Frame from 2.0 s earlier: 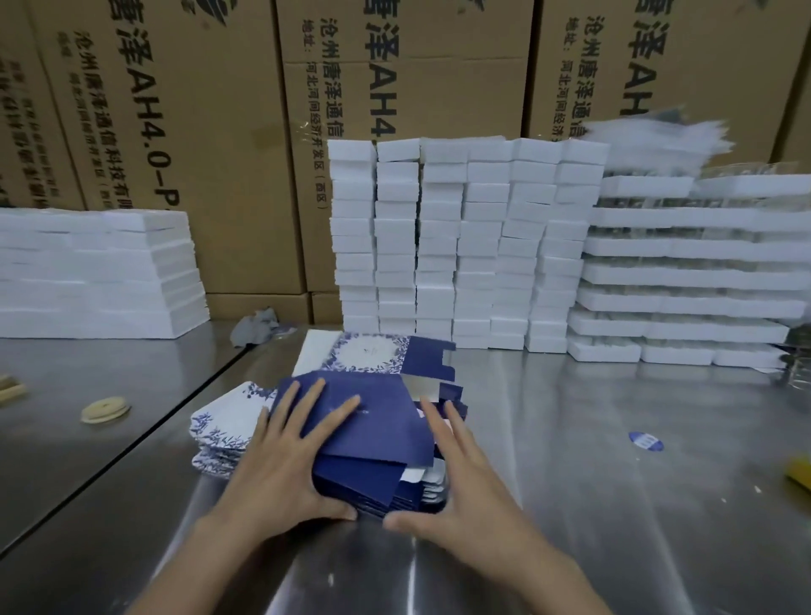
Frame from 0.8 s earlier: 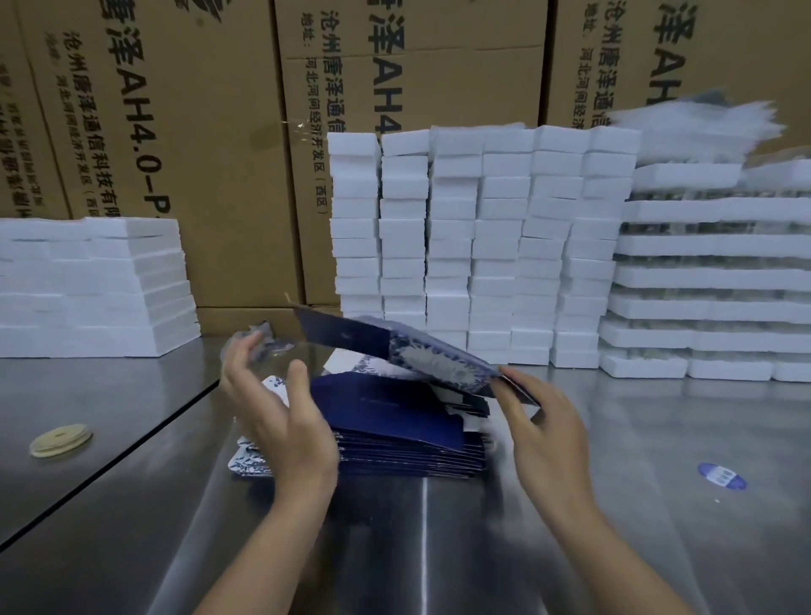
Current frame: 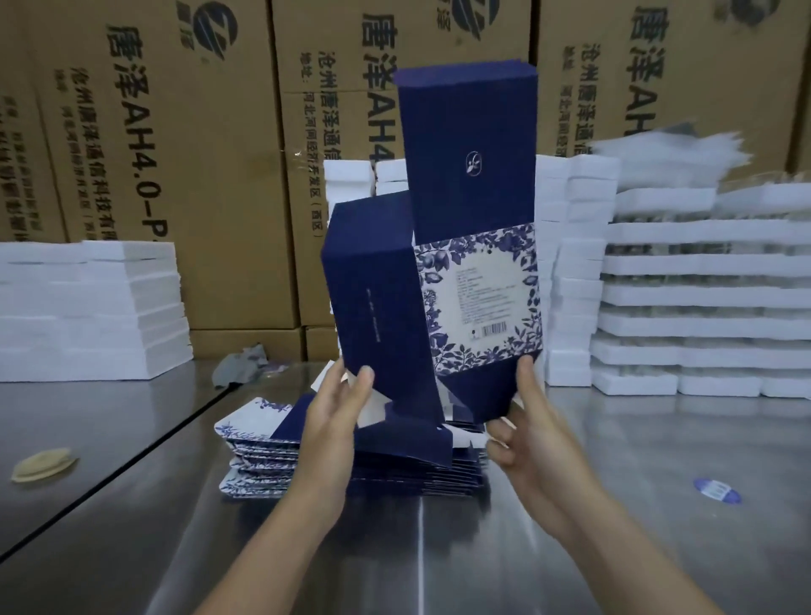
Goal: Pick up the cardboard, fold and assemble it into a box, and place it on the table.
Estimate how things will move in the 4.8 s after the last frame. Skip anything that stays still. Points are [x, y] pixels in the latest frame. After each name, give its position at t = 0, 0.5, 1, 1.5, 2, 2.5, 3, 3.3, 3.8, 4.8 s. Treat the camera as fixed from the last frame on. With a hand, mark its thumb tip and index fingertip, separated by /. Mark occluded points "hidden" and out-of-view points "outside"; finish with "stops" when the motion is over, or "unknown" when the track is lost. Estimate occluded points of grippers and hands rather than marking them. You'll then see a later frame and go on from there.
blue and white floral cardboard box: [437, 285] [434, 382] [422, 368] [425, 376] [442, 398] [436, 402] [432, 382] [430, 355] [435, 358] [465, 339]
left hand: [372, 367]/[365, 346] [378, 399]/[381, 380] [367, 360]/[398, 351] [420, 393]/[314, 309] [363, 372]/[368, 359] [355, 378]/[371, 373] [360, 362]/[393, 351] [411, 395]/[388, 329] [357, 372]/[372, 349] [459, 415]/[472, 369]
right hand: [518, 360]/[484, 369] [499, 387]/[499, 373] [502, 362]/[436, 363] [506, 359]/[442, 366] [518, 358]/[493, 375] [516, 383]/[490, 397] [515, 378]/[505, 371] [510, 365]/[463, 376] [504, 386]/[502, 368] [495, 391]/[500, 399]

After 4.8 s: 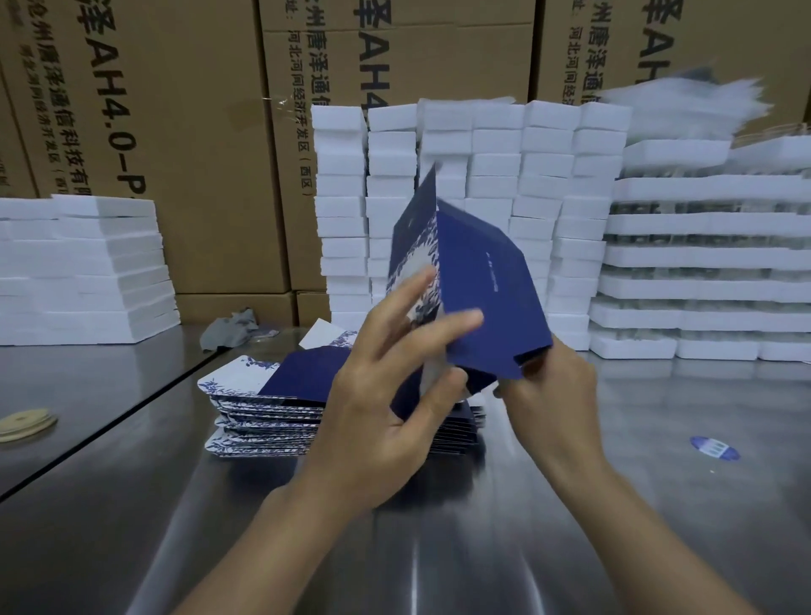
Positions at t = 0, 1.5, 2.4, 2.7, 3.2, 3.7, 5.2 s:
blue and white floral cardboard box: [463, 285] [459, 317] [450, 307] [438, 312] [416, 302] [409, 300] [472, 312]
left hand: [456, 362]/[471, 313] [435, 372]/[428, 422] [426, 376]/[418, 424] [396, 372]/[414, 405] [414, 371]/[419, 418] [391, 360]/[363, 405] [426, 378]/[419, 412]
right hand: [494, 345]/[499, 353] [430, 383]/[436, 426] [439, 376]/[447, 417] [451, 375]/[455, 405] [425, 380]/[433, 419] [480, 335]/[456, 393] [434, 373]/[435, 411]

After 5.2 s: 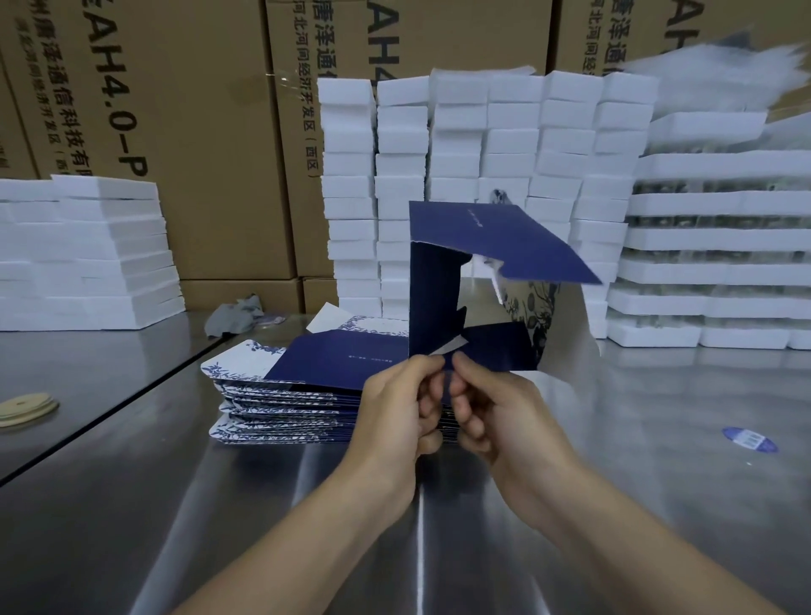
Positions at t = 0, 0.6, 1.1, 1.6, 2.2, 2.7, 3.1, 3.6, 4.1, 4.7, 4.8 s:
blue and white floral cardboard box: [494, 289] [476, 283] [472, 284] [445, 283] [427, 295] [428, 274] [474, 290] [503, 276] [533, 260] [441, 280] [439, 281]
left hand: [444, 361]/[437, 397] [445, 350]/[439, 395] [433, 357]/[448, 399] [448, 350]/[446, 405] [399, 353]/[374, 389] [409, 347]/[416, 391] [420, 350]/[392, 383] [387, 346]/[392, 355] [509, 404]/[520, 387] [412, 351]/[463, 370] [412, 352]/[461, 375]
right hand: [452, 356]/[454, 396] [462, 353]/[457, 395] [475, 356]/[475, 388] [461, 349]/[459, 391] [556, 295]/[540, 281] [494, 331]/[502, 314] [494, 345]/[517, 364] [492, 339]/[497, 381] [484, 339]/[499, 380] [459, 356]/[462, 390] [460, 363]/[463, 397]

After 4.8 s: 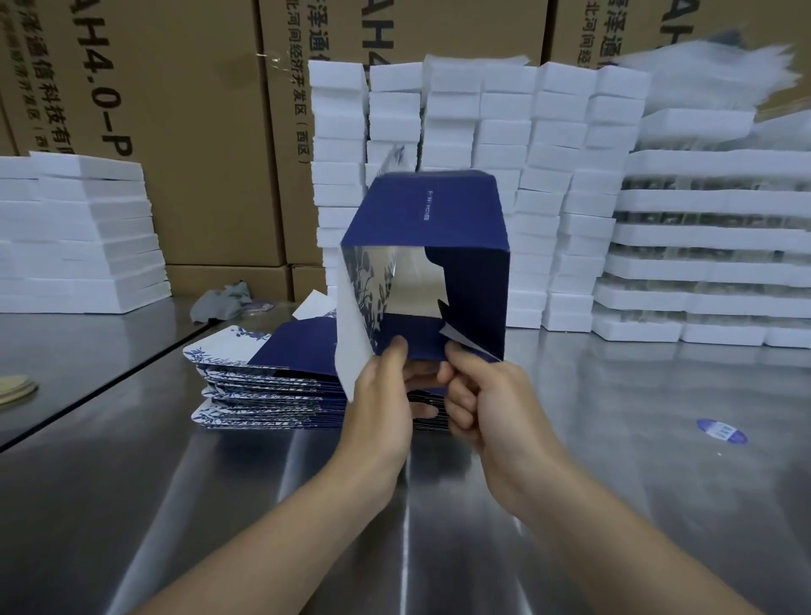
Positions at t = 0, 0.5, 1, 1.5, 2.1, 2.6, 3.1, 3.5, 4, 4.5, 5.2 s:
blue and white floral cardboard box: [424, 269] [416, 266] [440, 264] [426, 280] [448, 268] [466, 279] [453, 287] [450, 291] [467, 288] [447, 320] [449, 292]
left hand: [396, 340]/[444, 363] [410, 337]/[450, 376] [395, 333]/[410, 380] [428, 335]/[430, 381] [427, 333]/[427, 370] [435, 344]/[432, 377] [434, 342]/[433, 379] [405, 337]/[405, 374] [388, 345]/[393, 301] [421, 309]/[404, 289] [416, 368]/[395, 257]
right hand: [443, 351]/[444, 384] [448, 347]/[444, 383] [473, 347]/[475, 375] [472, 367]/[474, 383] [469, 363]/[473, 382] [449, 365]/[450, 390] [448, 354]/[456, 391] [481, 327]/[491, 364] [522, 317]/[518, 308] [503, 314]/[519, 284] [469, 376]/[486, 283]

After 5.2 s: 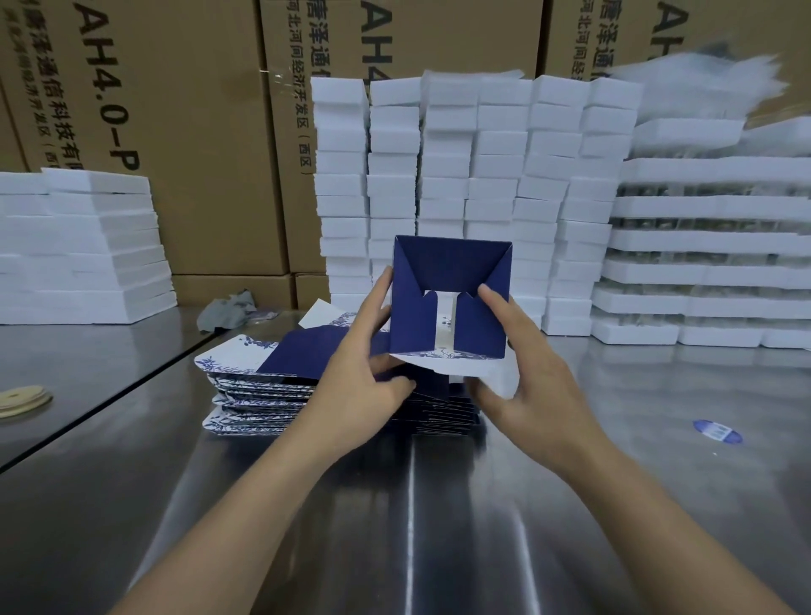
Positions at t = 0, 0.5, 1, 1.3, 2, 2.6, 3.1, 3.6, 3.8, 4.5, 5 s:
blue and white floral cardboard box: [450, 301] [449, 315] [455, 319] [457, 315] [462, 306] [470, 303] [464, 290] [452, 285] [444, 275] [455, 276] [450, 282]
left hand: [419, 374]/[398, 269] [427, 330]/[392, 285] [422, 336]/[397, 295] [423, 332]/[394, 293] [431, 333]/[402, 284] [370, 302]/[413, 295] [429, 336]/[400, 282] [413, 349]/[382, 302] [410, 343]/[375, 297] [422, 348]/[430, 376] [421, 348]/[427, 375]
right hand: [470, 382]/[485, 292] [468, 330]/[505, 277] [466, 330]/[493, 292] [468, 331]/[499, 292] [476, 322]/[476, 305] [546, 293]/[492, 318] [472, 318]/[490, 281] [443, 352]/[472, 330] [435, 356]/[443, 377] [454, 352]/[457, 379] [473, 357]/[473, 380]

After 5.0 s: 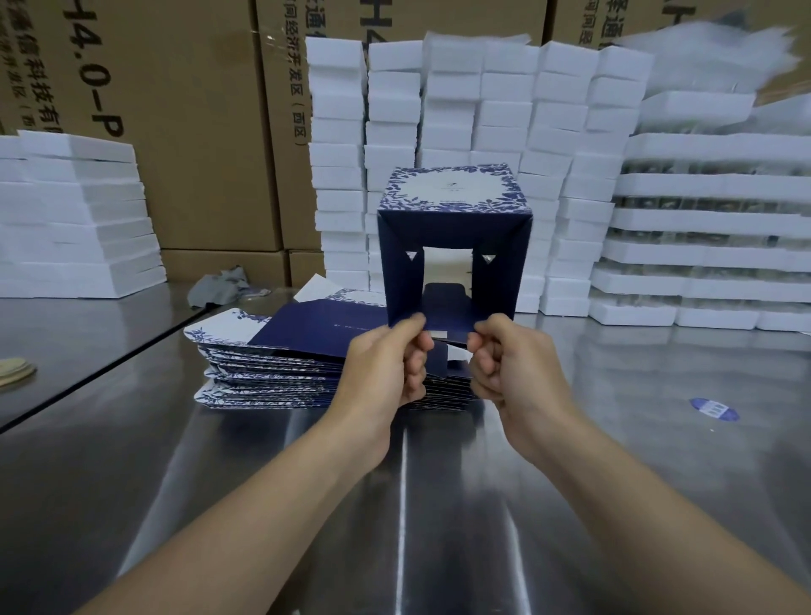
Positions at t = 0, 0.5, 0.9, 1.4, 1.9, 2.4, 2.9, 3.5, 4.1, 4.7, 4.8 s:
blue and white floral cardboard box: [452, 251] [423, 271] [450, 287] [452, 291] [449, 292] [453, 286] [459, 242] [432, 241] [469, 259] [489, 265] [487, 266]
left hand: [422, 320]/[427, 347] [414, 304]/[378, 268] [417, 297]/[404, 269] [415, 291]/[410, 262] [437, 318]/[421, 276] [400, 261]/[406, 252] [352, 243]/[397, 219] [373, 267]/[374, 251] [394, 286]/[417, 325] [410, 293]/[399, 357] [408, 293]/[399, 357]
right hand: [475, 330]/[475, 352] [474, 338]/[470, 361] [470, 315]/[478, 279] [480, 294]/[463, 292] [455, 316]/[454, 293] [509, 272]/[449, 282] [500, 306]/[499, 240] [468, 312]/[477, 270] [520, 285]/[472, 308] [502, 276]/[479, 287] [480, 287]/[461, 287]

